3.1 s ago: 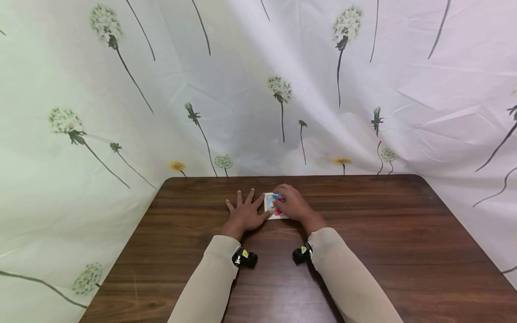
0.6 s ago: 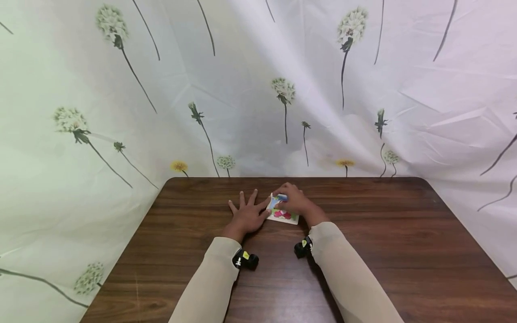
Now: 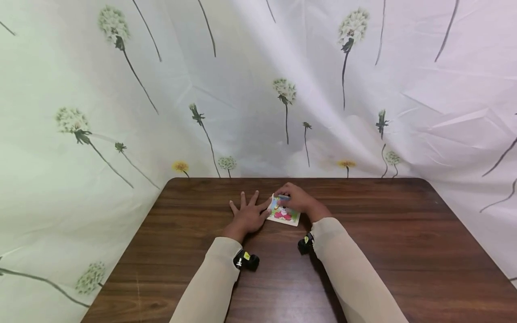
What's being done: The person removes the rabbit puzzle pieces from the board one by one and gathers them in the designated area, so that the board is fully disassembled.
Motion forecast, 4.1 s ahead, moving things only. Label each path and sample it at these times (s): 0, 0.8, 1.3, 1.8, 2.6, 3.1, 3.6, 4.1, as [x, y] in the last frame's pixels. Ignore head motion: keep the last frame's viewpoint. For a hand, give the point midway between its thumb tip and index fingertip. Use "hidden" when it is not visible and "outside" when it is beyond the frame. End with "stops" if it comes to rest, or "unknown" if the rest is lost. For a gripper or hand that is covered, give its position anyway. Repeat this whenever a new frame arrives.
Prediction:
green and blue corner puzzle piece: [277, 201] [278, 200] [278, 200] [278, 200] [278, 199] [278, 198] [283, 195] [291, 194]
right hand: [266, 199] [267, 199] [267, 199] [267, 199] [267, 198] [268, 196] [272, 194] [279, 191]

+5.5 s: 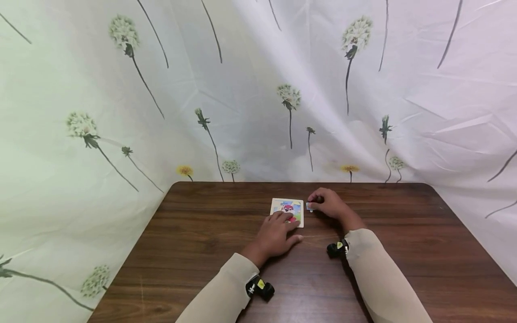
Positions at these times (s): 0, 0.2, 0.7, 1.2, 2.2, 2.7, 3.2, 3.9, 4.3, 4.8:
right hand: [299, 204] [298, 206] [297, 206] [297, 205] [291, 201] [282, 202] [276, 202] stops

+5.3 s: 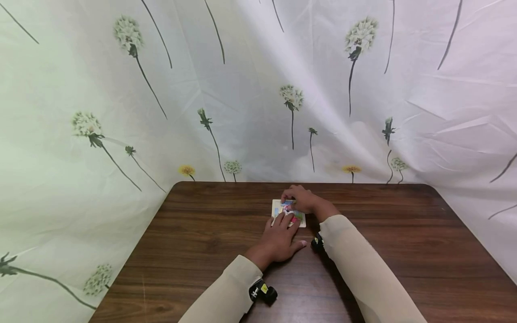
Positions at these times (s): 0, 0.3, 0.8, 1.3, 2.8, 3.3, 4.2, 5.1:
blue and pink edge puzzle piece: [288, 203] [288, 203] [288, 204] [289, 204] [301, 204] [309, 204] [323, 206] [323, 207]
right hand: [276, 205] [275, 205] [275, 205] [276, 205] [290, 202] [297, 203] [312, 203] [311, 207]

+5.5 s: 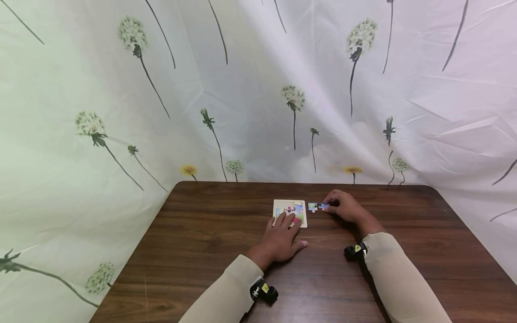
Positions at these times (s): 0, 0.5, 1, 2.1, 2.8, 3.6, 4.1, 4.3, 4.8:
yellow and blue corner puzzle piece: [299, 206] [299, 206] [299, 206] [299, 206] [299, 205] [299, 205] [298, 204] [300, 203] [309, 203]
right hand: [313, 207] [312, 205] [307, 204] [290, 205] [290, 205] [290, 204] [290, 203] [292, 202] [301, 202]

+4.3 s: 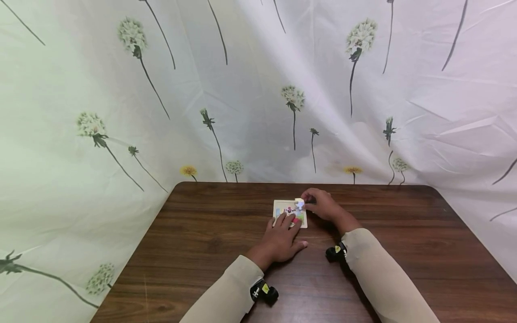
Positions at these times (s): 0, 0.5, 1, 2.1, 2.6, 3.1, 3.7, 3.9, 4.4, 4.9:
yellow and blue corner puzzle piece: [300, 204] [309, 203] [319, 203] [335, 206] [338, 207] [339, 209] [339, 208] [338, 207] [338, 208] hidden
right hand: [292, 203] [301, 202] [311, 203] [327, 205] [330, 206] [331, 208] [330, 206] [330, 205] [328, 204] [319, 202]

